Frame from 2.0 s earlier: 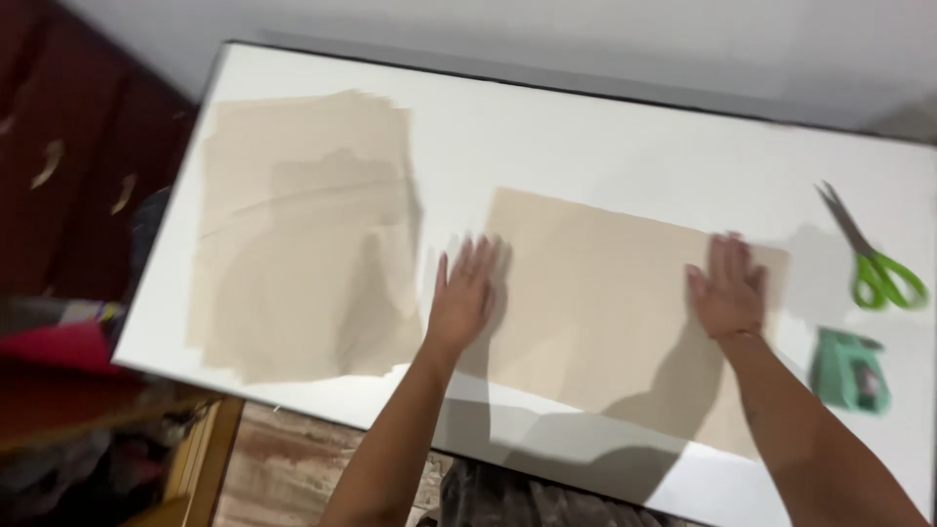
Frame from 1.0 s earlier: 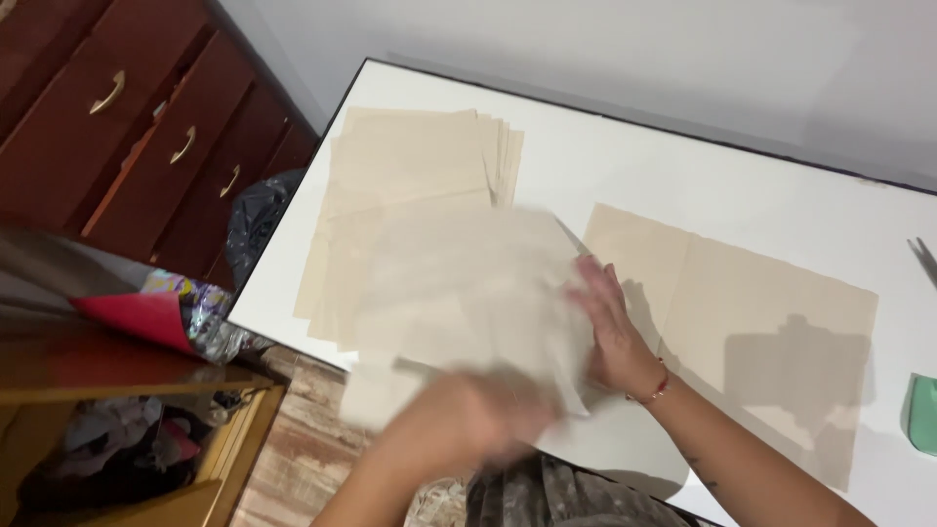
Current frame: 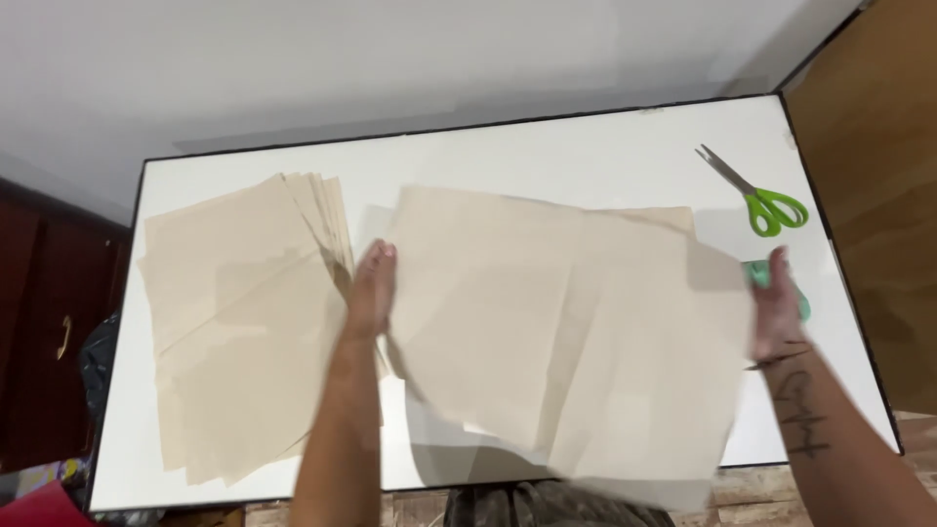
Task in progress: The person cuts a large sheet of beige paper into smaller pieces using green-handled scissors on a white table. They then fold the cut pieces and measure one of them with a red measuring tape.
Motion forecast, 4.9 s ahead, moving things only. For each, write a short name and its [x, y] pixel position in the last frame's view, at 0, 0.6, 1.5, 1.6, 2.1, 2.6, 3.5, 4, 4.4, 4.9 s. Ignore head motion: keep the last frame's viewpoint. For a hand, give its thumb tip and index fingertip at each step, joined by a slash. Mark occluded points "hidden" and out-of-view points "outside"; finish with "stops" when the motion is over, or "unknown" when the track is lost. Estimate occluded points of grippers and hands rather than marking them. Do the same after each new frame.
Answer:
beige paper sheet: [571, 334] [574, 299] [570, 302] [559, 292] stops
beige paper sheet: [242, 322] [242, 322] [242, 322] [242, 322] [242, 322] [242, 322] [265, 322] [264, 348] [301, 336] [221, 356]
left hand: [387, 252]/[390, 262] [455, 323]/[419, 286] [449, 335]/[438, 311] [471, 329]/[461, 301] [532, 324]/[525, 288] [463, 313]/[444, 283] [336, 416]/[325, 381] [349, 389]/[346, 394] [387, 404]/[368, 412] [133, 414]/[142, 415]
right hand: [765, 259]/[746, 279] [678, 321]/[689, 309] [694, 327]/[727, 307] [676, 321]/[701, 297] [593, 312]/[599, 274] [632, 292]/[647, 256] [485, 447]/[471, 449] [347, 473]/[343, 378] [381, 386]/[401, 378] [376, 391]/[397, 378]

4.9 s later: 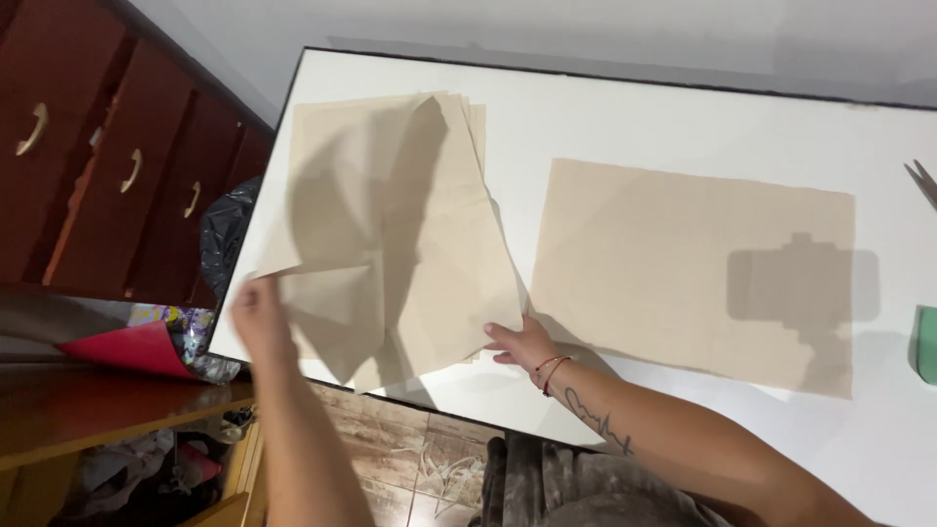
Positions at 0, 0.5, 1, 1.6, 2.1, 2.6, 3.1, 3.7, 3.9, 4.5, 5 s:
beige paper sheet: [439, 256] [667, 234] [712, 225] [699, 218] [706, 215] [696, 255] [688, 266] stops
beige paper sheet: [344, 249] [354, 264] [385, 259] stops
left hand: [275, 276]/[283, 280] [271, 309]/[244, 307] [528, 208]/[519, 186] [559, 185]/[538, 177] [565, 185]/[544, 182] [530, 287]/[522, 299] [540, 308]/[528, 304] [539, 272]/[528, 278] [538, 274]/[526, 277] [535, 271]/[527, 276] [714, 322]/[717, 279]
right hand: [484, 323]/[498, 318] [821, 272]/[798, 248] [844, 281]/[862, 270] [826, 298]/[831, 295] [842, 281]/[863, 265] [841, 310]/[877, 291] [821, 312]/[850, 302] [830, 311]/[857, 300] stops

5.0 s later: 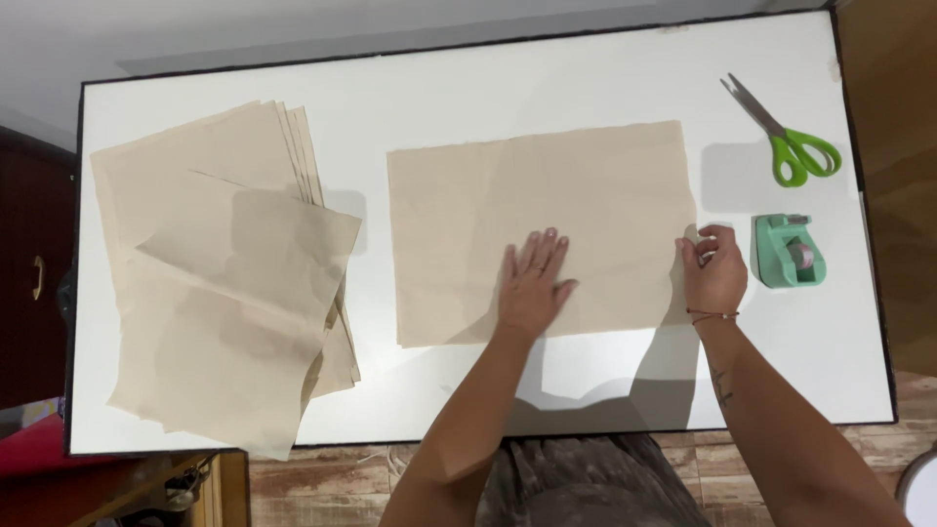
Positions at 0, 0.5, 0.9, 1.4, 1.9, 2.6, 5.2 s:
left hand: [576, 283]/[569, 241] [515, 262]/[497, 224] [509, 264]/[495, 228] [484, 259]/[461, 224] [446, 265]/[420, 234] [445, 263]/[418, 233] outside
right hand: [679, 241]/[701, 233] [667, 240]/[676, 217] [514, 227]/[507, 194] [601, 173]/[615, 135] [556, 239]/[552, 196] [620, 282]/[639, 239] unknown

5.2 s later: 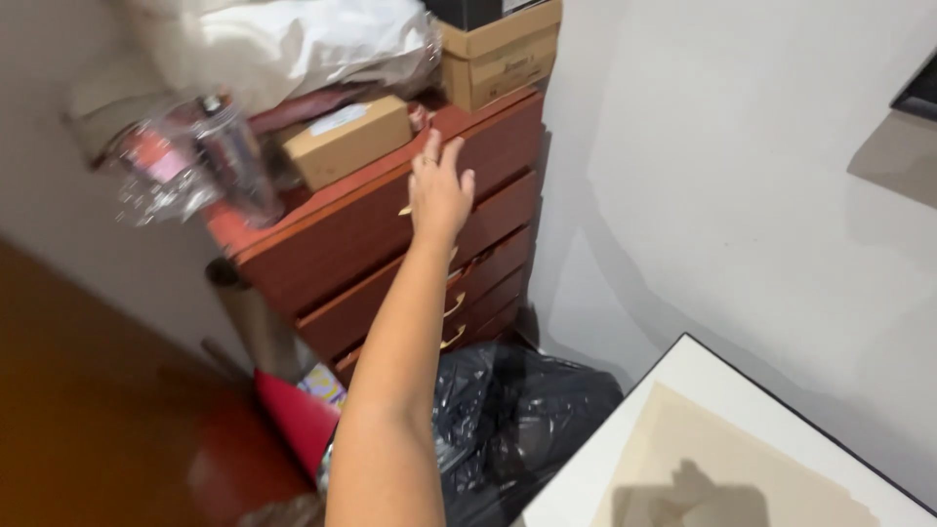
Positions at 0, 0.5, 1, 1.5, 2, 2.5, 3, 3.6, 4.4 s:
red and white measuring tape: [420, 117] [391, 134] [685, 345] outside outside outside outside outside outside
left hand: [469, 173]/[460, 144] [407, 141]/[401, 150] [658, 369]/[660, 355] outside outside outside outside outside outside

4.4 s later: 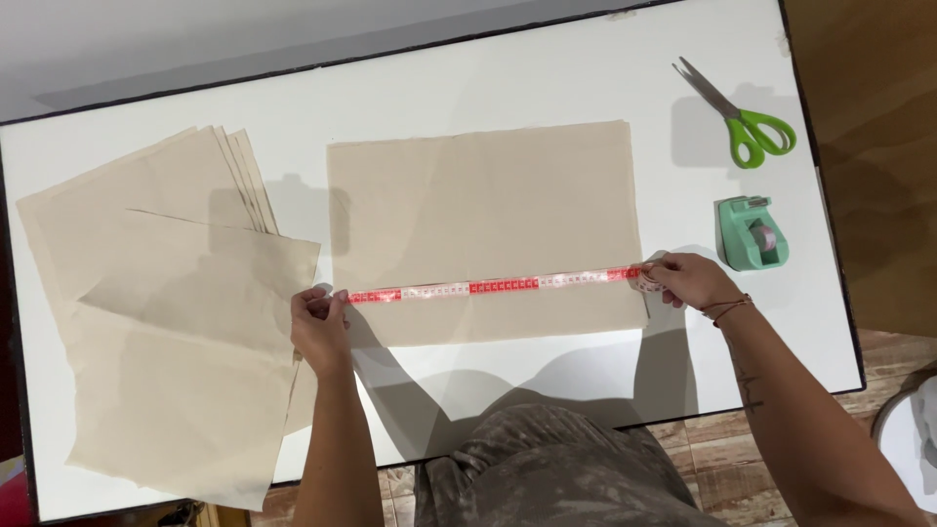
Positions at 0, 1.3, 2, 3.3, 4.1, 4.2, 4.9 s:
beige paper sheet: [193, 351] [193, 351] [193, 351] [206, 409] [318, 356] [363, 310] [479, 243]
red and white measuring tape: [501, 285] [556, 330] [790, 96] [653, 193] stops
left hand: [342, 292]/[323, 296] [427, 294]/[423, 284] [499, 309]/[480, 266] [345, 420]/[334, 408] [235, 480]/[226, 481] [267, 426]/[259, 421] [348, 295]/[340, 306]
right hand: [646, 272]/[650, 284] [644, 292]/[634, 273] [808, 115]/[792, 87] [355, 241]/[336, 271] [438, 285]/[447, 259] [513, 250]/[531, 260] [618, 228]/[637, 229]

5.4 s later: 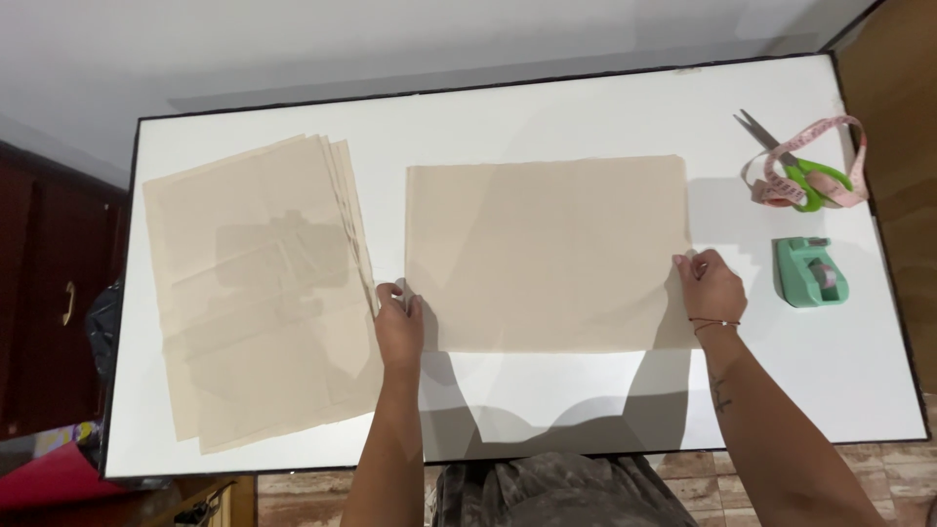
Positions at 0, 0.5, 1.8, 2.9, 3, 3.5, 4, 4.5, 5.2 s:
beige paper sheet: [549, 255] [549, 254] [531, 277] [531, 277] [531, 277] hidden hidden hidden hidden
beige paper sheet: [266, 293] [266, 293] [266, 293] [278, 311] [299, 312] [545, 270] [542, 271] [554, 264] [550, 267]
left hand: [416, 300]/[400, 295] [409, 297]/[404, 287] [375, 409]/[355, 386] [356, 351]/[357, 358] [392, 347]/[390, 348] [403, 303]/[381, 276] [407, 276]/[387, 278] [410, 266]/[398, 265] [411, 256]/[408, 260]
right hand: [677, 259]/[692, 270] [674, 252]/[697, 258] [535, 280]/[529, 253] [352, 426]/[350, 350] [374, 386]/[381, 332] [649, 244]/[655, 225] [654, 261]/[662, 247] [683, 250]/[694, 237] [666, 260]/[684, 224]

